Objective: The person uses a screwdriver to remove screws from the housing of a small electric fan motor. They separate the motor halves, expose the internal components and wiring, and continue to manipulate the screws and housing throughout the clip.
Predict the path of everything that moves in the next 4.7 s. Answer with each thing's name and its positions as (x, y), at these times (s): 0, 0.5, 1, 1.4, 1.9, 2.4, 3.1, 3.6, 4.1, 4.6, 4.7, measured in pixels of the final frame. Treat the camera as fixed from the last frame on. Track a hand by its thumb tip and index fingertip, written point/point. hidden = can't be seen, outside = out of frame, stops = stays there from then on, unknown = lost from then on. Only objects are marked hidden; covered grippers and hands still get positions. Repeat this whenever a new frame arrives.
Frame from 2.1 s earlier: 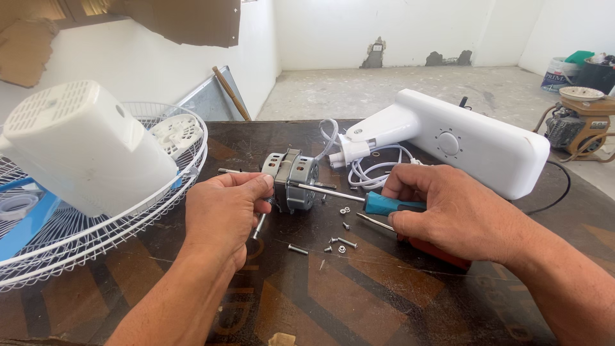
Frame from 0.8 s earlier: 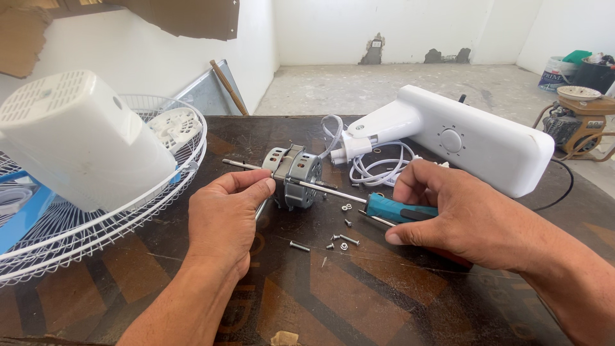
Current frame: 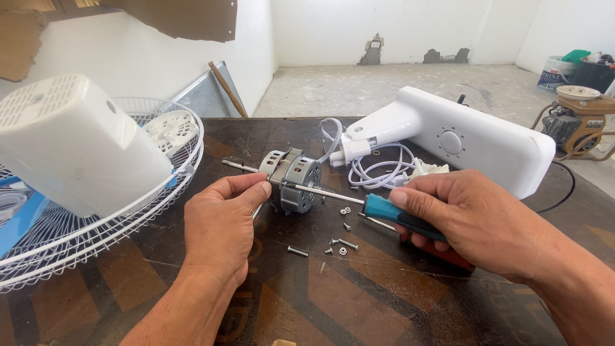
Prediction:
teal-handled screwdriver: (377, 207) (373, 212) (370, 216) (372, 217) (375, 208) (380, 198) (383, 183) stops
right hand: (387, 205)/(405, 220) (389, 200)/(399, 232) (383, 220)/(393, 225) (379, 239)/(398, 230) (388, 238)/(405, 210) (410, 216)/(419, 194) (437, 169)/(425, 169) (434, 184)/(426, 170) (437, 185)/(424, 168) stops

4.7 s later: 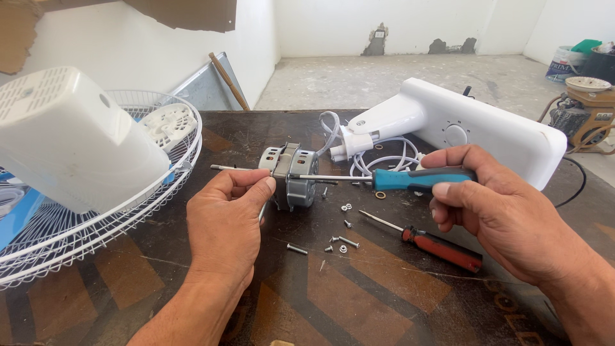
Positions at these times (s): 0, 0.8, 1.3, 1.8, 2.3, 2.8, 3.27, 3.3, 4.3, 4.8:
right hand: (441, 184)/(428, 165) (449, 162)/(433, 160) (447, 162)/(431, 173) (442, 180)/(435, 162) (432, 186)/(431, 160) (427, 187)/(426, 164) (423, 203)/(428, 173) (422, 206)/(428, 172) (432, 198)/(436, 177) (453, 167)/(436, 193)

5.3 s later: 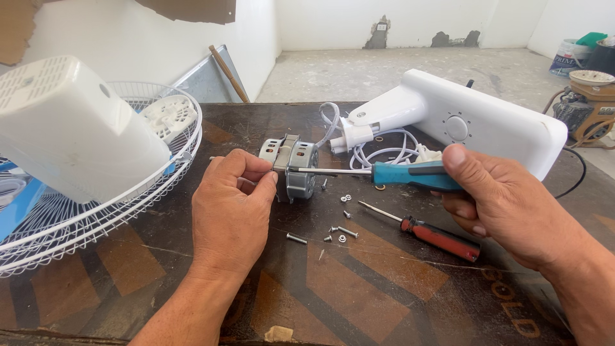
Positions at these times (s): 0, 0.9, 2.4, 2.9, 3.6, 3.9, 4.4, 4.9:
teal-handled screwdriver: (384, 173) (383, 176) (383, 176) (383, 176) (382, 182) (380, 182) (377, 188) (377, 193)
left hand: (273, 175)/(272, 179) (272, 177)/(272, 180) (273, 175)/(272, 178) (273, 176)/(272, 178) (294, 190)/(264, 169) (313, 189)/(265, 148) (305, 191)/(265, 163) (305, 189)/(268, 161)
right hand: (455, 157)/(450, 194) (424, 180)/(429, 175) (426, 183)/(429, 172) (440, 172)/(435, 179) (411, 206)/(428, 180) (409, 205)/(427, 188) (411, 201)/(420, 196) (396, 213)/(405, 207)

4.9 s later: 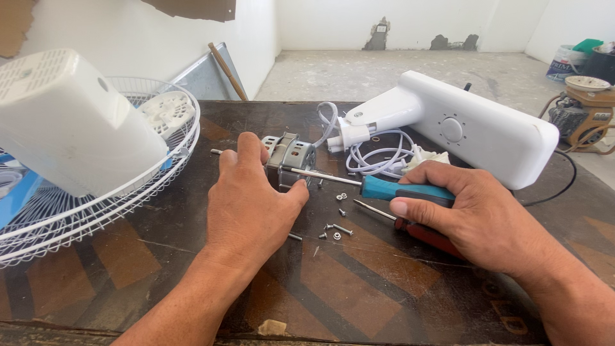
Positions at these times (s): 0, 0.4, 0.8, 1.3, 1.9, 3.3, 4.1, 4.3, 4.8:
teal-handled screwdriver: (375, 188) (376, 187) (376, 188) (375, 186) (399, 162) (402, 150) (398, 156) stops
silver fan motor: (288, 162) (288, 160) (289, 160) (290, 160) (290, 164) (299, 155) (302, 150) stops
left hand: (305, 183)/(268, 155) (306, 184)/(271, 156) (307, 185)/(271, 152) (306, 186)/(268, 153) (293, 182)/(251, 152) (279, 129)/(278, 162) (321, 169)/(285, 124) (312, 172)/(301, 124) (284, 169)/(310, 113)
right hand: (393, 208)/(402, 203) (398, 195)/(408, 210) (402, 186)/(407, 210) (397, 189)/(413, 214) (422, 167)/(423, 187) (428, 158)/(418, 175) (421, 164)/(418, 180) stops

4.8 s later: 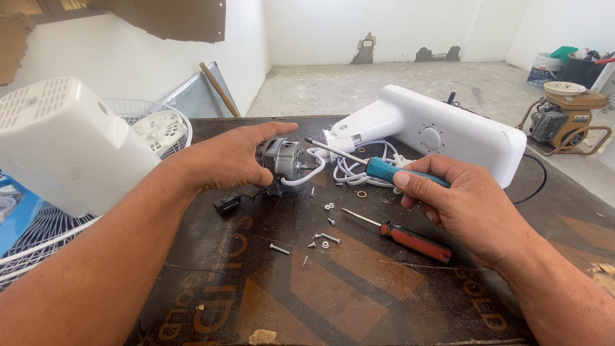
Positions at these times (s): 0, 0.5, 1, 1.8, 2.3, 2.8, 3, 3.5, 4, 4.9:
teal-handled screwdriver: (378, 169) (383, 161) (383, 166) (371, 181) (373, 177) (392, 162) (396, 164) (402, 160) (397, 164) (379, 145)
long silver screw: (280, 249) (280, 249) (287, 247) (270, 158) (270, 155) (283, 123) (287, 136) (294, 129) (291, 138) (284, 142)
small silver nut: (332, 205) (332, 205) (332, 205) (332, 205) (332, 205) (332, 205) (332, 205) hidden hidden (253, 148)
left hand: (270, 183)/(293, 128) (305, 226)/(303, 226) (284, 254)/(279, 253) (260, 157)/(266, 159) (259, 150)/(262, 153) (293, 153)/(299, 150) (328, 202)/(323, 210) (334, 208)/(318, 213) (269, 172)/(268, 170) (251, 147)/(254, 142)
right hand: (397, 175)/(397, 185) (406, 172)/(402, 178) (403, 174)/(404, 182) (398, 188)/(397, 190) (393, 204)/(397, 184) (395, 183)/(406, 169) (404, 184)/(416, 172) (409, 181)/(422, 166) (407, 184)/(417, 171) (392, 160)/(396, 149)

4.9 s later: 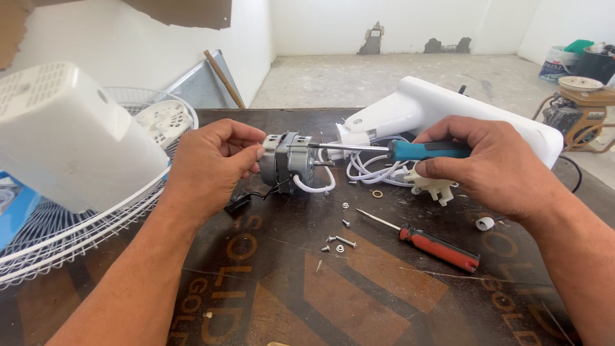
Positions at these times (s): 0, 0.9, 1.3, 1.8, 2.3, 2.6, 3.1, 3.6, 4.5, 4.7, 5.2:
teal-handled screwdriver: (402, 150) (395, 160) (389, 160) (386, 161) (386, 162) (384, 163) stops
long silver screw: (298, 145) (298, 156) (293, 156) stops
small silver nut: (263, 150) (271, 154) stops
left hand: (261, 149)/(264, 143) (267, 156)/(268, 152) (269, 155)/(273, 152) (266, 157)/(266, 155) (266, 155)/(261, 157) (270, 159)/(265, 162) (268, 158)/(270, 156) stops
right hand: (416, 168)/(420, 155) (408, 176)/(415, 165) (401, 178)/(410, 165) (397, 177)/(407, 163) (404, 183)/(409, 166) (396, 180)/(406, 164) (395, 179)/(405, 165) (394, 180)/(404, 167) (396, 182)/(400, 167) (399, 182)/(403, 165) (393, 178)/(400, 162)

